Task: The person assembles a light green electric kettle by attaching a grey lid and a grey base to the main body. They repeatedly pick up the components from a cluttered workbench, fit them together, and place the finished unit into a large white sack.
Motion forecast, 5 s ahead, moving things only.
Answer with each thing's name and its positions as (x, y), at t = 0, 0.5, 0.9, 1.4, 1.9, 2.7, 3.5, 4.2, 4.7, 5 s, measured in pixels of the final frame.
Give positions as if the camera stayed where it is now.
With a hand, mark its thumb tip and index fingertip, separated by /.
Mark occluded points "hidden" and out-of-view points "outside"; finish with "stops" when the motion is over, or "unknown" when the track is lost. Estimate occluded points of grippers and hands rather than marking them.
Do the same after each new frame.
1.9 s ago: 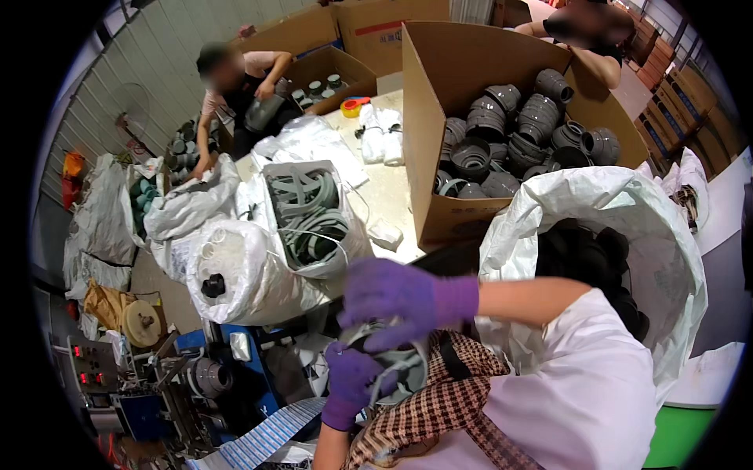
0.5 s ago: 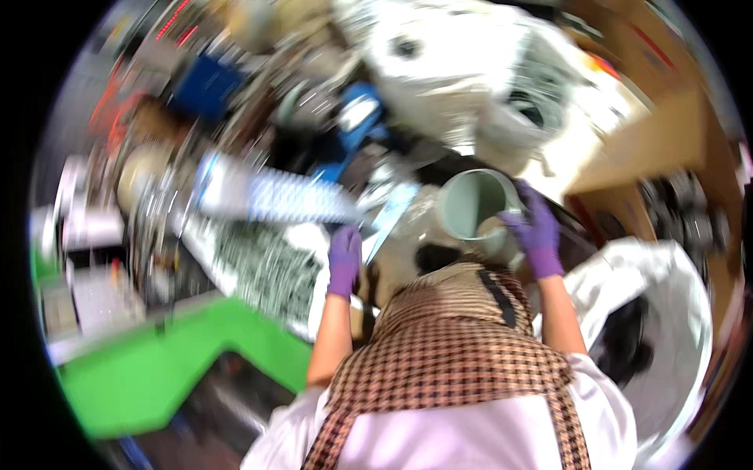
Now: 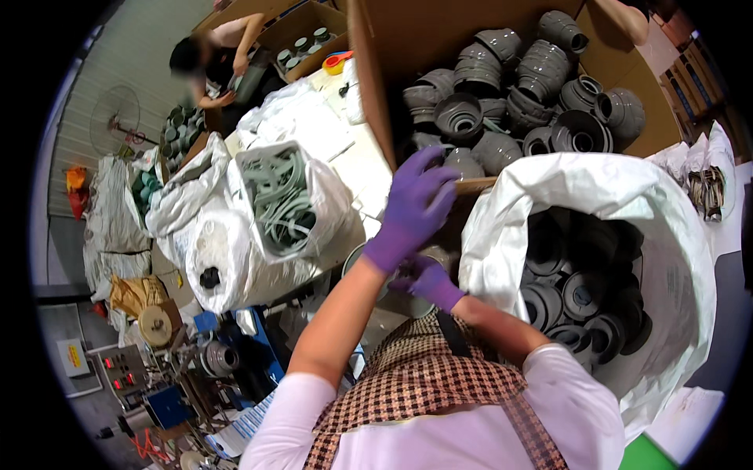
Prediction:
light green kettle body: (394, 291) hidden hidden hidden outside (214, 436) (251, 375) (265, 373) (280, 413) (324, 451)
grey domed kettle lid: (494, 153) (477, 113) (407, 229) (265, 404) (182, 459) (185, 402) (210, 318) (230, 310) (248, 428) outside
left hand: (444, 190)/(445, 176) (451, 120)/(454, 118) (386, 223)/(382, 195) (278, 402)/(255, 383) (159, 446)/(154, 437) (177, 361)/(174, 351) (207, 259)/(215, 250) (235, 264)/(236, 251) (251, 437)/(251, 423) outside
right hand: (391, 286)/(390, 253) (401, 272)/(399, 246) (402, 244)/(400, 221) (301, 349)/(271, 335) (204, 395)/(199, 391) (231, 334)/(225, 333) (213, 268)/(213, 236) (239, 241)/(249, 261) (221, 390)/(233, 378) (249, 346)/(242, 331)

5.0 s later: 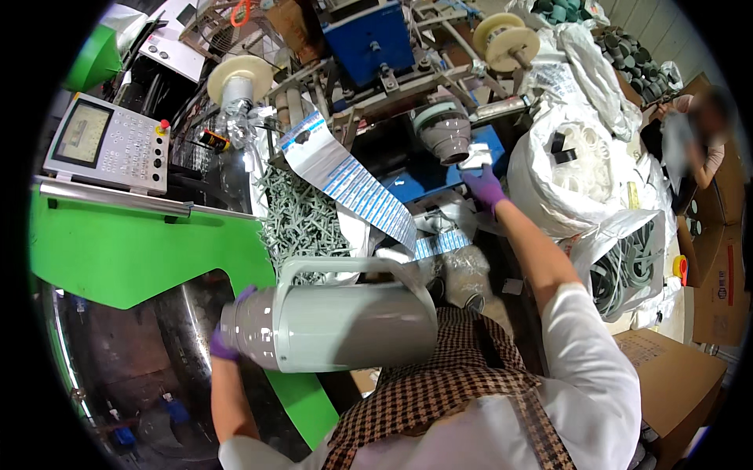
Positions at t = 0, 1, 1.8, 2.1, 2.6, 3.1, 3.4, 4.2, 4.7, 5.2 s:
light green kettle body: (353, 323) (469, 161) (409, 163) stops
grey domed kettle lid: (251, 328) (458, 219) (408, 181) stops
light green kettle with grey top: (444, 129) (526, 288) (593, 339) (591, 343) (497, 291) (566, 315) (565, 326) (454, 318) (474, 327) (479, 361)
light green curved carry handle: hidden hidden hidden hidden hidden (693, 297) (669, 237) (552, 206) (583, 241) (556, 454)
left hand: (268, 322)/(265, 295) (432, 219)/(429, 192) (550, 326)/(588, 302) (550, 331)/(557, 309) (466, 163)/(476, 171) (620, 187)/(615, 211) (631, 234)/(630, 219) (415, 166)/(529, 227) (477, 263)/(529, 268) (471, 422)/(494, 416)
right hand: (462, 172)/(476, 158) (552, 315)/(558, 295) (567, 317)/(576, 291) (590, 308)/(593, 285) (623, 278)/(626, 274) (685, 255)/(673, 267) (704, 224)/(701, 193) (553, 271)/(556, 251) (563, 326)/(580, 281) (576, 354)/(588, 331)

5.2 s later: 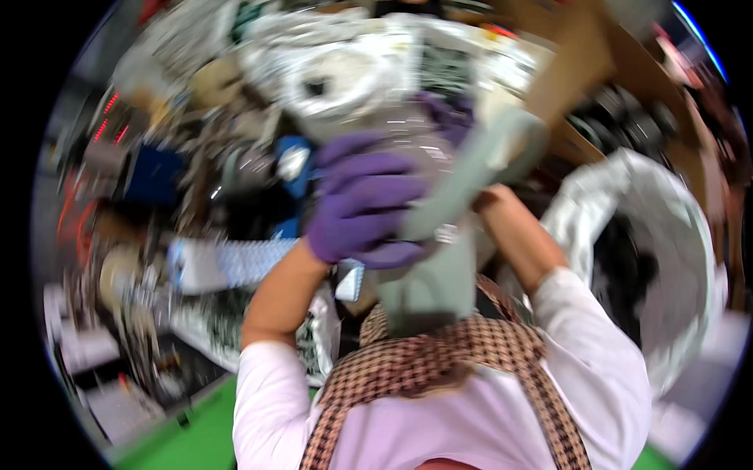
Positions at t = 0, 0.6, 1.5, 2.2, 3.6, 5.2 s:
light green kettle with grey top: (424, 229) (385, 204) (381, 184) (358, 179) (457, 47) (457, 47)
light green curved carry handle: (506, 141) (475, 252) (400, 169) (380, 156) hidden hidden
round grey kettle base: hidden hidden (628, 209) (465, 129) hidden hidden
green sliding machine door: (177, 446) (177, 446) (177, 446) (177, 446) (177, 446) (227, 428)
left hand: (417, 233)/(408, 199) (447, 93)/(454, 96) (293, 187)/(291, 170) (252, 210)/(254, 198) (277, 325)/(270, 323) (129, 415)/(132, 409)
right hand: (445, 125)/(428, 107) (613, 247)/(612, 240) (645, 217)/(645, 197) (481, 152)/(466, 134) (488, 160)/(498, 154) outside

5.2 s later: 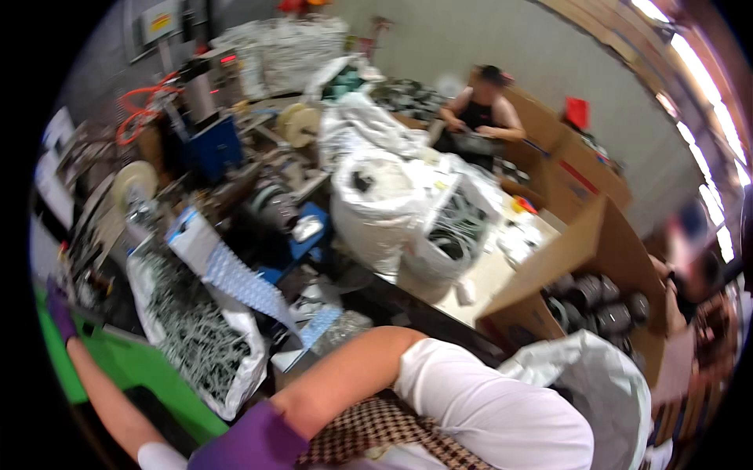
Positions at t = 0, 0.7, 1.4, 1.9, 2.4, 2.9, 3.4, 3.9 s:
light green kettle body: hidden hidden hidden hidden hidden hidden (192, 363) (324, 295)
cross-shaped green plastic sprue: hidden hidden hidden hidden hidden hidden (225, 358) (344, 296)

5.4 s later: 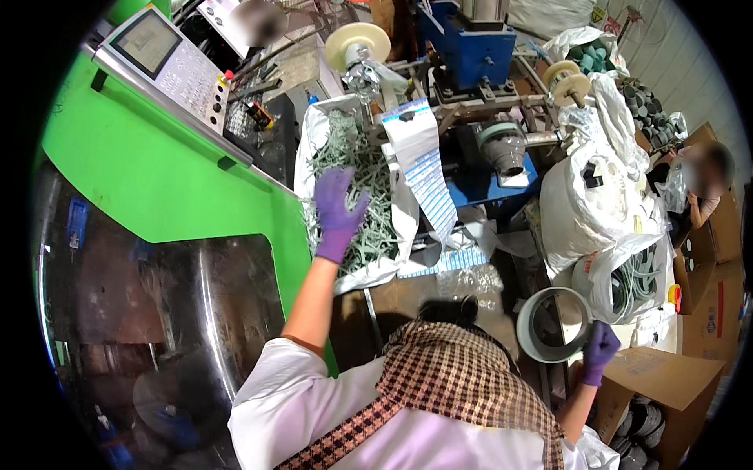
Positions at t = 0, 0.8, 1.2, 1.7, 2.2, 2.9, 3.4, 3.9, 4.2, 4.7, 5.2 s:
light green kettle body: (555, 323) (566, 263) (578, 250) (537, 315) (589, 399) (613, 435) (625, 433) (662, 341) (623, 300) (598, 308) (619, 336)
grey domed kettle lid: hidden hidden hidden hidden hidden hidden (653, 415) (623, 361) (619, 195) (593, 220) (600, 258)
left hand: (371, 198)/(348, 168) (420, 179)/(414, 168) (414, 188)/(412, 179) (549, 254)/(546, 252) (579, 315)/(577, 291) (630, 386)/(629, 380) (640, 419)/(647, 408) (605, 362)/(620, 340) (621, 159)/(610, 154) (617, 181)/(602, 174) (620, 226)/(614, 208)
right hand: (598, 323)/(593, 332) (576, 278)/(580, 274) (539, 311)/(547, 304) (475, 370)/(482, 363) (482, 400)/(489, 398) (563, 403)/(582, 396) (575, 409)/(594, 402) (623, 358)/(642, 344) (634, 264)/(626, 248) (616, 248)/(606, 225) (614, 270)/(600, 256)

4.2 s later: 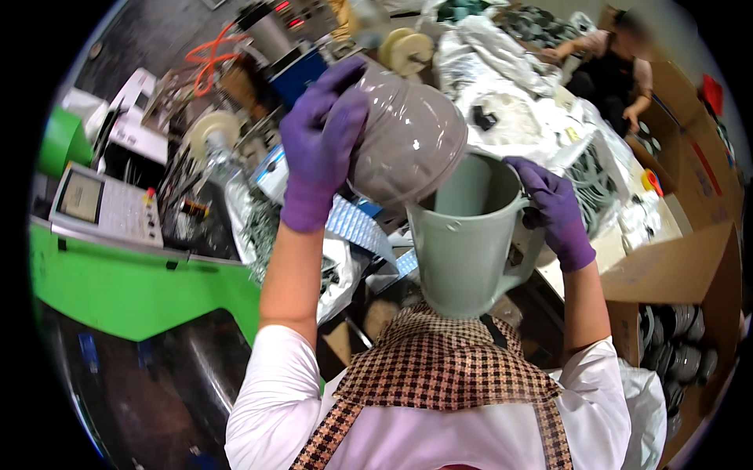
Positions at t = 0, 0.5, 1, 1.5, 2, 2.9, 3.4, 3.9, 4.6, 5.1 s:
light green kettle body: (373, 128) (373, 128) (373, 128) (373, 128) (373, 128) (395, 156) (463, 229) (491, 180) (550, 196) (551, 225)
grey domed kettle lid: (385, 143) (385, 143) (385, 143) (385, 143) (385, 143) (440, 200) (501, 254) (512, 217) (481, 138) (517, 147)
light green kettle body: (465, 241) (432, 263) (482, 282) (524, 289) (481, 282) (351, 241) (379, 147) (365, 140) (391, 134) (431, 128)
grey domed kettle lid: (402, 139) (413, 174) (471, 201) (508, 230) (430, 223) (345, 313) (394, 184) (376, 150) (400, 147) (436, 144)
left hand: (369, 109)/(370, 110) (416, 122)/(406, 124) (467, 158)/(460, 143) (509, 188)/(505, 169) (399, 213)/(409, 195) (343, 303)/(315, 289) (389, 201)/(395, 174) (387, 159)/(385, 138) (500, 107)/(488, 97) (508, 105)/(514, 117)
right hand: (514, 186)/(504, 174) (483, 182)/(463, 164) (513, 200)/(492, 194) (508, 176)/(488, 157) (426, 186)/(417, 171) (459, 191)/(448, 185) (518, 261)/(514, 237) (522, 227)/(516, 205) (578, 179)/(574, 168) (629, 171)/(628, 174)

